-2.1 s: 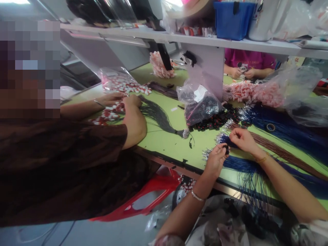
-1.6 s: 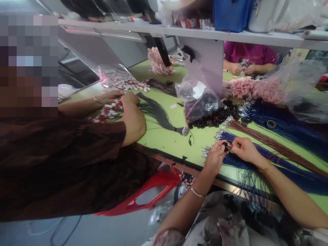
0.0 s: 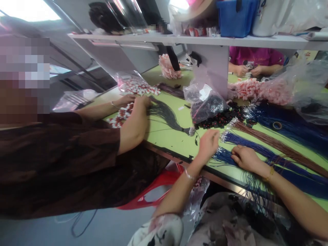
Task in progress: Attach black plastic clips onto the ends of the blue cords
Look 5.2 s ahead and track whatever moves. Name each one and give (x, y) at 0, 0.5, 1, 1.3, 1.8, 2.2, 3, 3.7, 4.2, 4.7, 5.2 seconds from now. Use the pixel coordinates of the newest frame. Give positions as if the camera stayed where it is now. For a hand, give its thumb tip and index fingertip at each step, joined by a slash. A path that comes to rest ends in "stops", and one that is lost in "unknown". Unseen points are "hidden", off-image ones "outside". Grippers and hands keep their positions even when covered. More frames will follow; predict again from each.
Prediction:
black plastic clip: hidden hidden (206, 131) (202, 133) (217, 143) (220, 146) (224, 151) (224, 149) (227, 146) stops
left hand: (220, 136)/(223, 134) (210, 127)/(208, 129) (205, 133)/(207, 130) (206, 134)/(205, 130) (217, 143)/(218, 139) (220, 146)/(221, 141) (226, 150)/(224, 148) (226, 149)/(225, 146) (227, 145)/(227, 141) (229, 146)/(228, 143) (231, 147)/(229, 144)
right hand: (235, 156)/(235, 157) (234, 155)/(236, 158) (235, 153)/(236, 156) (223, 148)/(225, 151) (225, 148)/(226, 150) (227, 149)/(227, 151) (235, 134)/(234, 137) (234, 130)/(235, 132) (234, 147)/(237, 151) (235, 150)/(237, 153) (234, 149)/(237, 154)

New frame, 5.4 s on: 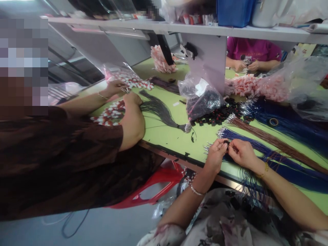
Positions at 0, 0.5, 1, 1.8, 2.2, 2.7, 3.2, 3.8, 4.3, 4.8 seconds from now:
black plastic clip: (227, 145) (228, 143) (228, 142) (228, 143) (228, 143) (228, 144) (229, 144) (235, 160) hidden hidden
left hand: (229, 144)/(227, 141) (230, 142)/(228, 140) (230, 141)/(228, 139) (230, 141)/(228, 140) (229, 142)/(228, 140) (228, 142)/(227, 140) (231, 144)/(230, 142) (242, 166)/(244, 160) (225, 147)/(229, 144) (203, 128)/(203, 126)
right hand: (231, 147)/(233, 151) (231, 145)/(234, 150) (239, 128)/(239, 129) (247, 122)/(246, 123) (231, 125)/(231, 128) (234, 144)/(236, 149) (233, 144)/(235, 149) (238, 139)/(238, 144) (230, 151)/(230, 154) (229, 148)/(230, 150)

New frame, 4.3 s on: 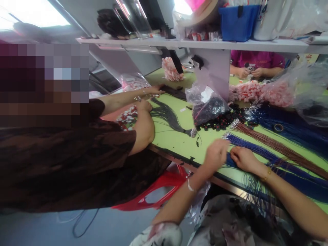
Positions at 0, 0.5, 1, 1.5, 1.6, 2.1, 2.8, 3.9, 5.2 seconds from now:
black plastic clip: hidden hidden (216, 142) (223, 148) (223, 148) (225, 151) (223, 150) (226, 149) (231, 149)
left hand: (229, 152)/(233, 149) (208, 133)/(208, 131) (218, 145)/(217, 138) (223, 149)/(224, 142) (223, 149)/(224, 143) (226, 151)/(225, 146) (225, 150)/(224, 146) (226, 150)/(227, 144) (233, 149)/(231, 146)
right hand: (234, 156)/(234, 159) (233, 153)/(234, 156) (227, 148)/(227, 151) (231, 151)/(233, 155) (231, 152)/(233, 155) (230, 153)/(232, 157) (236, 134)/(236, 136) (233, 152)/(235, 154) (242, 136)/(241, 139)

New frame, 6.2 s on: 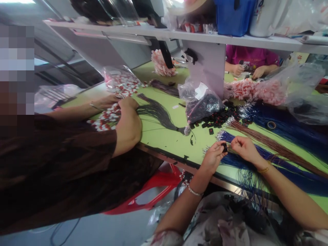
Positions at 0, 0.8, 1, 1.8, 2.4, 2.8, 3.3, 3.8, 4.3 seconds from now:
black plastic clip: (211, 131) (211, 131) (211, 131) (211, 131) (208, 131) (205, 132) (223, 147) (223, 149) (224, 154)
left hand: (225, 147)/(225, 143) (227, 149)/(226, 144) (228, 150)/(227, 145) (262, 243)/outside (208, 135)/(211, 136) (209, 135)/(209, 132) (223, 146)/(225, 142) (224, 147)/(225, 144) (226, 149)/(224, 148)
right hand: (233, 146)/(233, 148) (231, 149)/(233, 152) (232, 149)/(232, 153) (230, 155)/(230, 155) (231, 152)/(231, 155) (227, 150)/(228, 153) (231, 152)/(231, 154) stops

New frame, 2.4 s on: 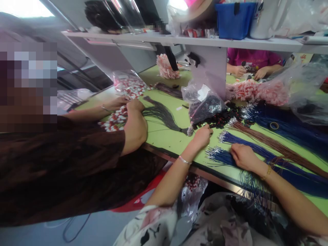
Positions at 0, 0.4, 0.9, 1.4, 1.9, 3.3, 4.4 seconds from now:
black plastic clip: (210, 132) (208, 132) (225, 147) (225, 149) (226, 154) (230, 148) (229, 147)
left hand: (210, 135)/(213, 137) (211, 135)/(212, 132) (225, 146)/(227, 142) (227, 147)/(227, 145) (228, 150)/(226, 148) (231, 146)/(230, 144) (230, 146)/(230, 143)
right hand: (233, 153)/(234, 155) (229, 150)/(230, 153) (233, 152)/(233, 154) (232, 153)/(233, 155) (231, 153)/(232, 155) (242, 134)/(242, 135) (237, 141)/(238, 143)

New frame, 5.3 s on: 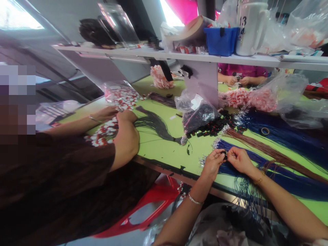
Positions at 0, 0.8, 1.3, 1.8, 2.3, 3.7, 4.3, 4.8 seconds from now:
left hand: (226, 155)/(224, 151) (225, 154)/(224, 152) (225, 154)/(224, 152) (224, 153)/(224, 150) (224, 154)/(224, 150) outside (202, 134)/(204, 131) (197, 139)/(197, 135)
right hand: (228, 156)/(230, 159) (236, 138)/(237, 138) (229, 134)/(229, 135) (230, 151)/(231, 155) (230, 155)/(232, 158) (226, 166)/(228, 164) (226, 160)/(227, 163) (228, 157)/(229, 159)

